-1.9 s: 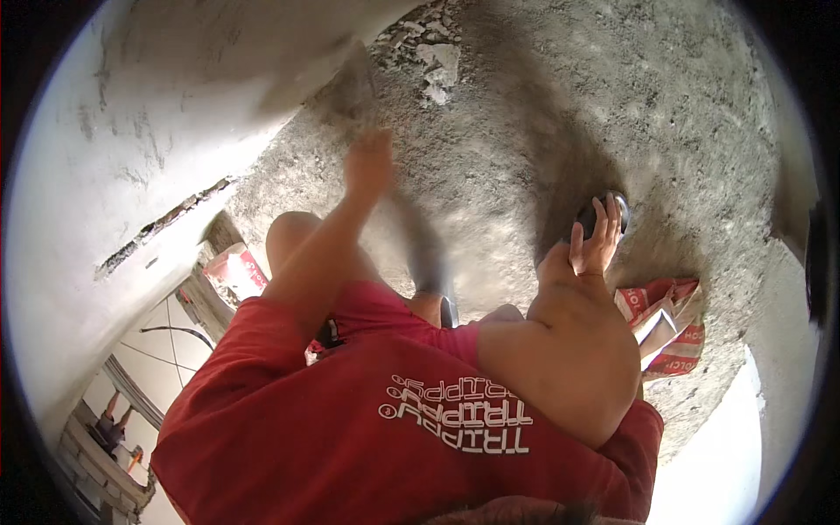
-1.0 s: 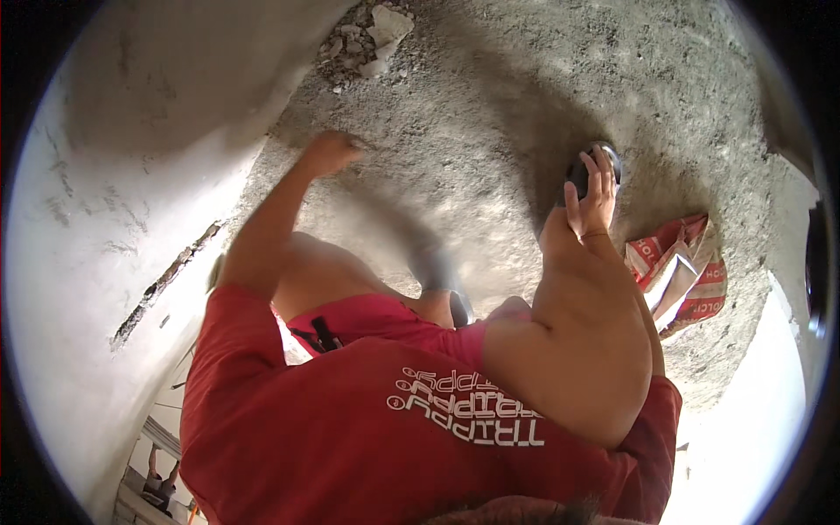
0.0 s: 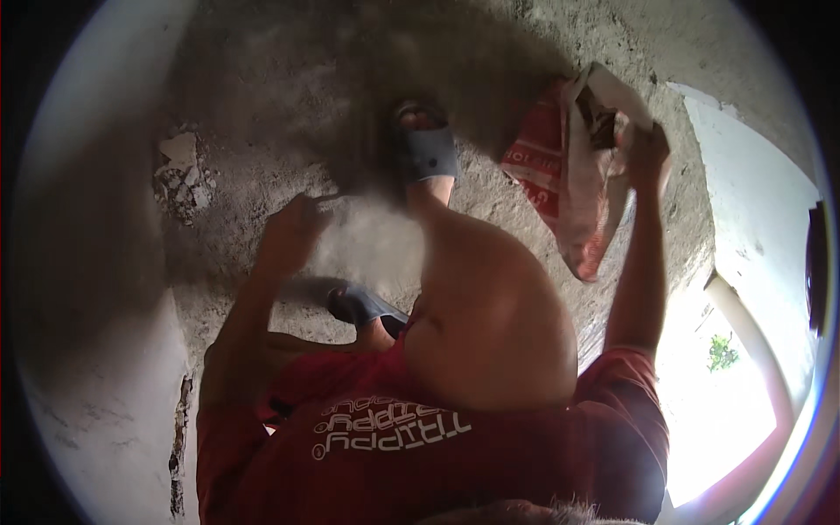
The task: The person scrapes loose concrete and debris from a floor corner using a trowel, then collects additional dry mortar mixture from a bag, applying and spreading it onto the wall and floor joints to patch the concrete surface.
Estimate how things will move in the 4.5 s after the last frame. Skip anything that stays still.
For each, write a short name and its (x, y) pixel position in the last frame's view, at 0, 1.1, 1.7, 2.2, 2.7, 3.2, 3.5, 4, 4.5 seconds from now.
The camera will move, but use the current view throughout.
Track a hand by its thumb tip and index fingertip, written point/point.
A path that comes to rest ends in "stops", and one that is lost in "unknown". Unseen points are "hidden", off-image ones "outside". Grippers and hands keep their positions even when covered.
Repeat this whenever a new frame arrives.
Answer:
metal trowel with wooden handle: (335, 196) (340, 53) (203, 77) (209, 168) (171, 178) (255, 83) (209, 145) (201, 156) (196, 130)
red and white cement sack: (577, 160) (373, 27) (308, 26) (292, 34) (293, 38) (282, 35) (283, 33) (301, 21) (299, 25)
pile of concrete rubble: (184, 176) (184, 176) (184, 176) (176, 171) (165, 158) (162, 183) (162, 183) (174, 183) (173, 178)
left hand: (326, 217)/(315, 215) (315, 107)/(317, 97) (211, 137)/(204, 132) (211, 191)/(210, 196) (176, 201)/(177, 207) (228, 117)/(220, 113) (223, 178)/(229, 186) (211, 179)/(234, 181) (205, 141)/(223, 142)
right hand: (641, 125)/(641, 125) outside outside (259, 2)/outside outside (204, 18)/outside outside outside outside

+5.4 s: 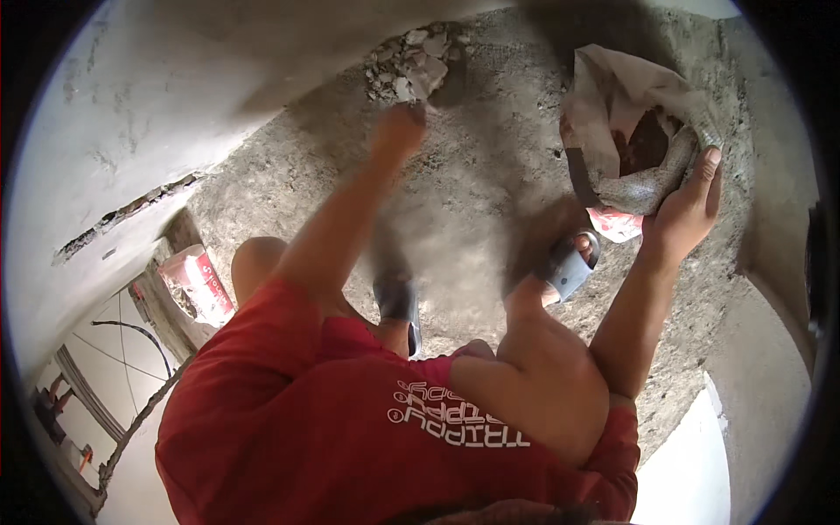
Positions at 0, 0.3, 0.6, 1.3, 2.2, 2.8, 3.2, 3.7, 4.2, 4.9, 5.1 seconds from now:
metal trowel with wooden handle: (428, 84) (406, 64) (425, 57) (472, 108) (449, 62) (438, 87) (438, 104) (404, 94) (405, 74) (662, 126) (533, 66)
red and white cement sack: (634, 138) (636, 141) (635, 144) (634, 133) (670, 161) (659, 156) (648, 150) (650, 153) (642, 149) (649, 146) (653, 152)
pile of concrete rubble: (407, 66) (420, 49) (433, 42) (405, 62) (411, 61) (409, 71) (407, 66) (404, 67) (416, 57) (413, 63) (413, 63)
left hand: (421, 105)/(408, 116) (403, 77)/(386, 80) (408, 76)/(387, 77) (437, 136)/(422, 139) (449, 87)/(454, 107) (430, 117)/(429, 132) (418, 124)/(403, 133) (386, 99)/(368, 104) (386, 76)/(367, 78) (620, 120)/(618, 112) (491, 90)/(476, 83)
right hand: (720, 153)/(694, 137) (717, 161)/(694, 144) (710, 149)/(694, 134) (704, 139)/(690, 128) (766, 228)/(744, 208) (741, 197)/(721, 171) (729, 183)/(709, 162) (724, 188)/(707, 165) (704, 156)/(702, 145) (693, 142)/(699, 136) (722, 177)/(717, 163)

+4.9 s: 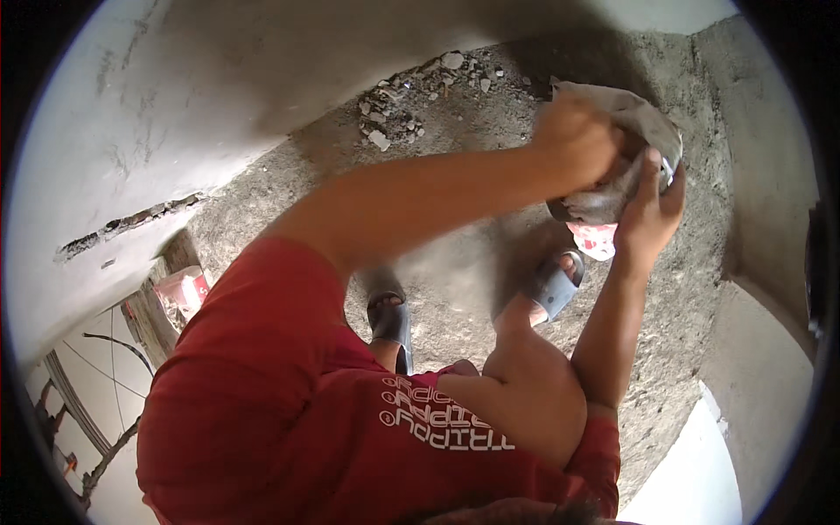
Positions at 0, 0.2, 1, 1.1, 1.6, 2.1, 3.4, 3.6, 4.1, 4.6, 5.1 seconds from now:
metal trowel with wooden handle: (630, 142) (514, 99) (411, 105) (407, 115) (410, 126) (398, 133) (398, 105) (444, 92) (472, 94) (413, 105) (505, 112)
pile of concrete rubble: (404, 102) (404, 102) (388, 108) (391, 107) (389, 114) (388, 115) (408, 94) (454, 90) (400, 95) (382, 107) (379, 115)
left hand: (591, 140)/(589, 133) (477, 122)/(464, 116) (404, 135)/(409, 146) (406, 135)/(406, 144) (414, 146)/(416, 152) (389, 158)/(377, 156) (372, 108)/(360, 101) (413, 103)/(399, 92) (447, 131)/(441, 122) (403, 130)/(404, 138) (507, 133)/(495, 139)
right hand: (655, 150)/(664, 146) (687, 178)/(685, 168) (712, 200)/(704, 188) (696, 186)/(690, 176) (686, 179)/(682, 173) (685, 176)/(684, 173) (676, 175)/(668, 166) (668, 166)/(664, 159) (662, 171)/(671, 162) (664, 176)/(674, 163) (677, 192)/(687, 180)

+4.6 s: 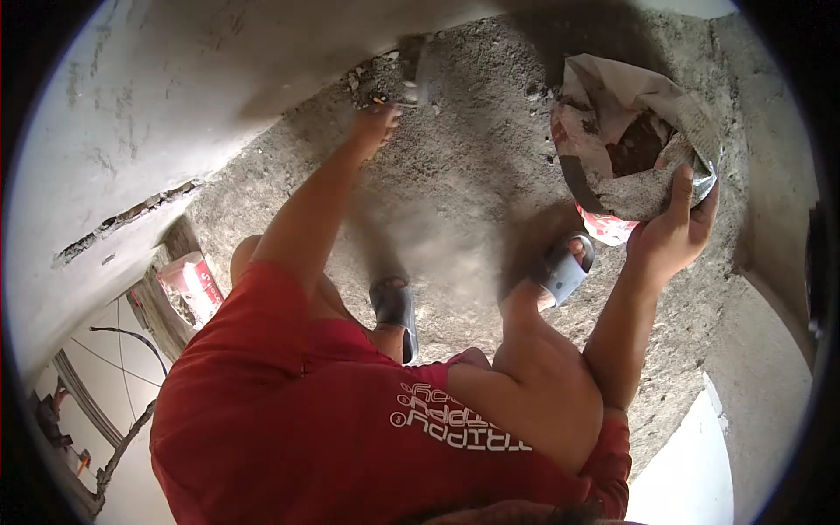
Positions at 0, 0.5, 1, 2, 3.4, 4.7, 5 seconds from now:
metal trowel with wooden handle: (413, 79) (513, 86) (611, 93) (511, 153) (390, 103) (379, 78) (414, 63)
red and white cement sack: (630, 142) (639, 153) (674, 179) (675, 190) (620, 153) (618, 150) (626, 153)
pile of concrete rubble: (379, 81) (376, 90) (376, 90) (376, 90) (373, 84) (389, 68) (422, 62)
left hand: (403, 105)/(405, 113) (516, 109)/(502, 115) (606, 122)/(600, 112) (469, 174)/(465, 170) (360, 134)/(352, 131) (350, 93)/(337, 88) (381, 73)/(362, 69)
right hand: (688, 169)/(699, 156) (701, 188)/(711, 175) (732, 256)/(748, 256) (741, 259)/(759, 270) (692, 179)/(712, 175) (691, 177)/(708, 171) (686, 173)/(710, 171)

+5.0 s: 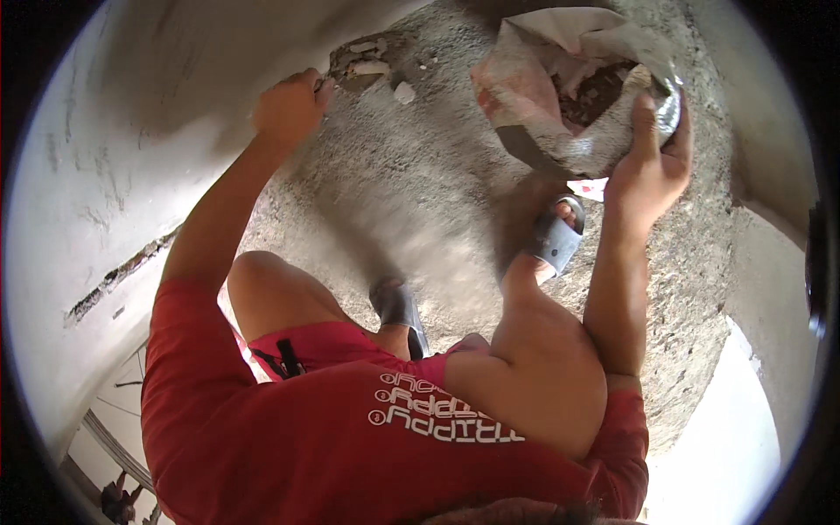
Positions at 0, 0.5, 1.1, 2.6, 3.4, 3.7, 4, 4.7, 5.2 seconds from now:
metal trowel with wooden handle: (360, 66) (394, 40) (354, 84) (324, 95) (385, 76) (408, 84) (414, 68) (317, 117) (319, 133)
red and white cement sack: (577, 94) (584, 96) (567, 87) (563, 89) (559, 80) (549, 81) (544, 78) (555, 87) (550, 88)
pile of concrete rubble: (366, 63) (360, 81) (326, 86) (320, 85) (309, 99) (309, 99) (309, 99) (302, 111) (297, 112)
left hand: (329, 83)/(313, 84) (365, 59)/(348, 66) (362, 95)/(358, 111) (305, 111)/(292, 115) (375, 105)/(374, 118) (398, 110)/(402, 124) (405, 100)/(407, 109) (329, 140)/(328, 154) (314, 151)/(303, 148)
right hand: (644, 97)/(673, 91) (657, 106)/(676, 97) (651, 96)/(667, 86) (644, 94)/(655, 85) (635, 86)/(651, 78) (628, 86)/(645, 78) (624, 78)/(644, 72) (638, 96)/(649, 87) (633, 90)/(647, 87)

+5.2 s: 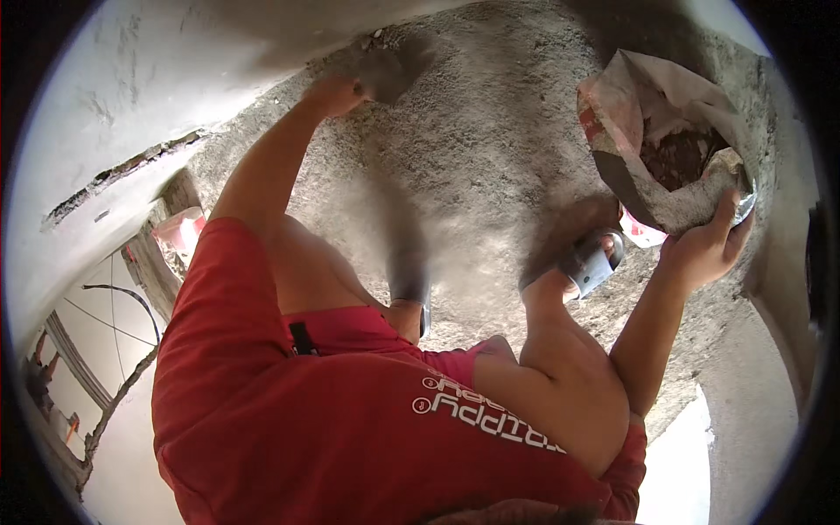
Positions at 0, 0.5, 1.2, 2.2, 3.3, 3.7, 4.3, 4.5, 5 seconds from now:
metal trowel with wooden handle: (383, 75) (374, 55) (438, 24) (336, 91) (437, 74) (415, 45) (607, 62) (640, 63) (182, 199)
red and white cement sack: (664, 144) (661, 141) (672, 150) (675, 147) (681, 156) (685, 159) (702, 166) (710, 190) (743, 403)
pile of concrete rubble: (367, 45) (378, 37) (447, 17) hidden hidden hidden hidden hidden hidden
left hand: (373, 92)/(359, 84) (348, 60)/(336, 56) (408, 34)/(387, 32) (314, 118)/(307, 115) (415, 87)/(391, 83) (386, 53)/(369, 47) (540, 64)/(533, 46) (580, 109)/(576, 72) (152, 270)/(144, 270)
right hand: (735, 193)/(739, 189) (735, 191)/(736, 184) (736, 195)/(740, 188) (739, 197)/(742, 187) (741, 206)/(745, 195) (746, 200)/(742, 186) (757, 205)/(738, 192) (760, 259)/(738, 247) (705, 455)/(699, 444)

